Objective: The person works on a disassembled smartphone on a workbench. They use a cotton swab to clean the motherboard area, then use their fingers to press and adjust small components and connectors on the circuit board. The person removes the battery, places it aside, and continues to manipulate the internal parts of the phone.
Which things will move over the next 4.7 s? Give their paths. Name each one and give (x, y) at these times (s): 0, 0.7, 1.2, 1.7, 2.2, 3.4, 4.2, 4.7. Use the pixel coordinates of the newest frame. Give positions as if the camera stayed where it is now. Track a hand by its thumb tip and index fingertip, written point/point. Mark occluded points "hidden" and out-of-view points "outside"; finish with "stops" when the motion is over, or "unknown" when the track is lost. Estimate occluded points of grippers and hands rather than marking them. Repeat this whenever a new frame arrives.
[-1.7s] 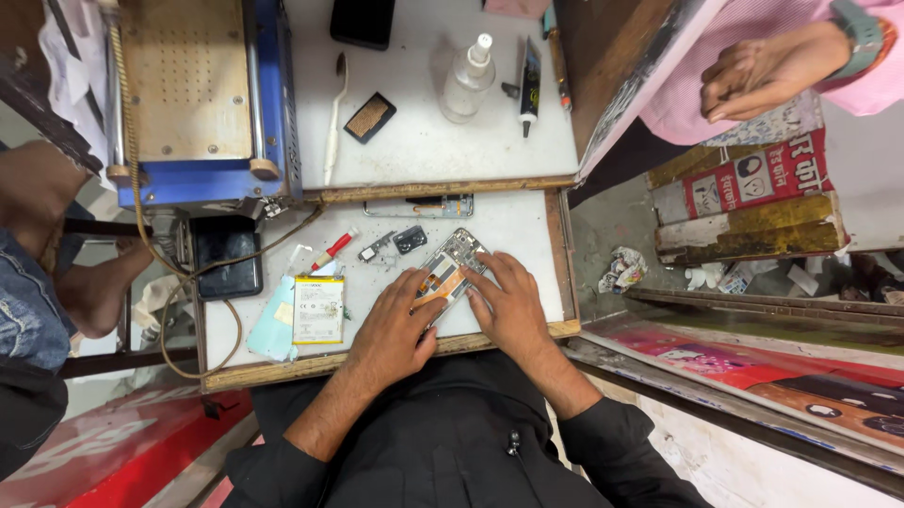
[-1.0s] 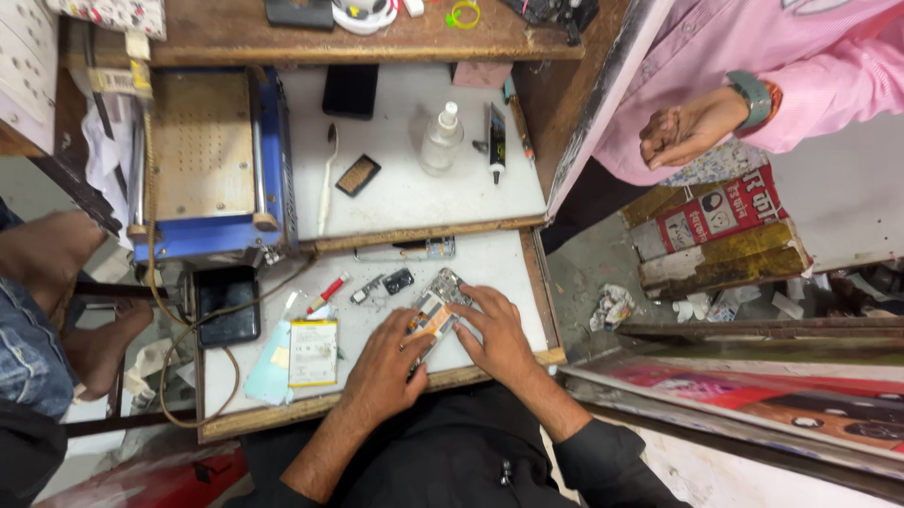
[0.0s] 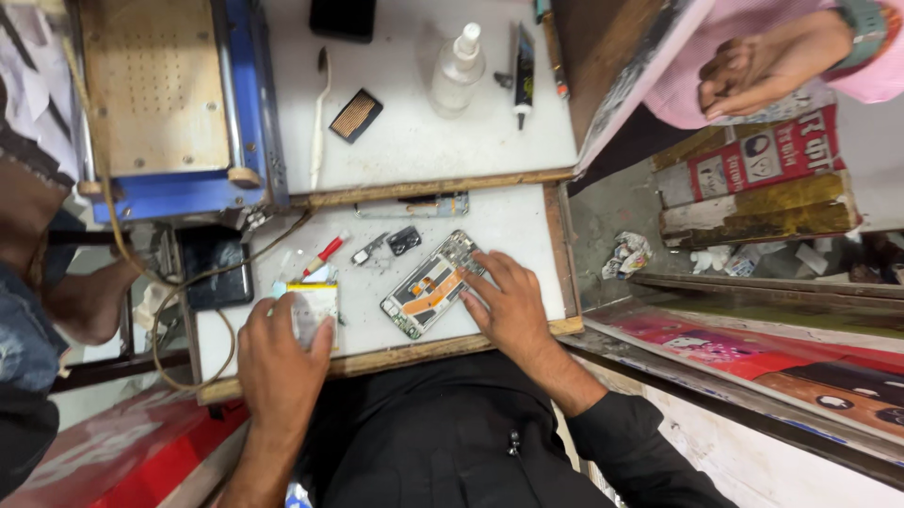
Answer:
white phone battery with yellow edges: (312, 313) (315, 312) (330, 312) (415, 306) (417, 303) (428, 295) stops
light blue cut-out sheet: (273, 325) (273, 325) (273, 325) (273, 325) (273, 325) (273, 325) (292, 313) (293, 313)
left hand: (328, 324)/(290, 296) (343, 329)/(307, 289) (351, 343)/(334, 300) (416, 356)/(417, 308) (421, 336)/(414, 323) (394, 292)/(390, 277) (325, 332)/(287, 296) (322, 345)/(288, 299)
right hand: (465, 297)/(464, 271) (479, 289)/(478, 268) (478, 293)/(474, 273) (480, 292)/(473, 272) (480, 291)/(475, 271) (481, 291)/(475, 270) (485, 294)/(479, 271) (488, 290)/(483, 267)

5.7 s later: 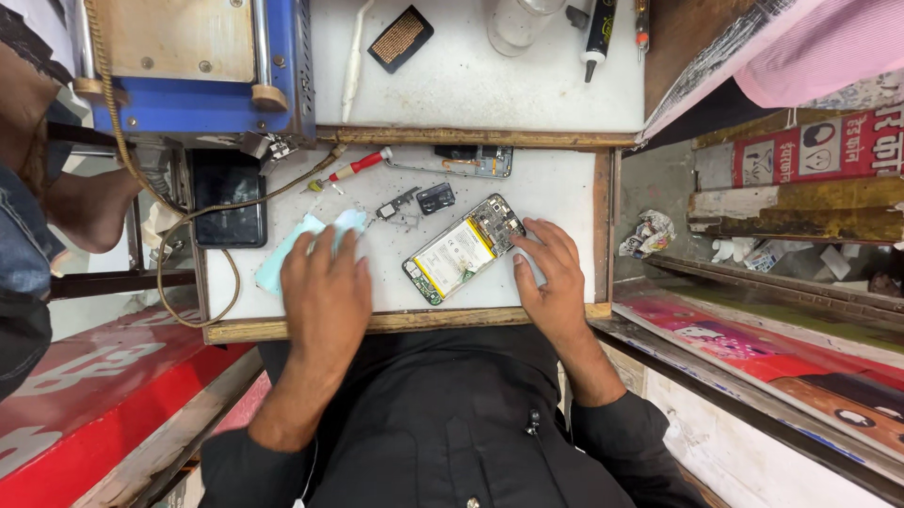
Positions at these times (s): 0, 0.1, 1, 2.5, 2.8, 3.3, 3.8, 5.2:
left hand: (365, 266)/(350, 232) (395, 250)/(385, 216) (266, 211)/(237, 186) (452, 297)/(458, 265) (462, 296)/(468, 262) (466, 295)/(468, 261) (468, 263)/(490, 240) (478, 275)/(487, 244)
right hand: (520, 258)/(515, 238) (521, 257)/(516, 236) (524, 257)/(519, 236) (511, 265)/(507, 243) (504, 274)/(494, 253) (509, 273)/(497, 252) (505, 271)/(502, 245) (506, 270)/(504, 257)

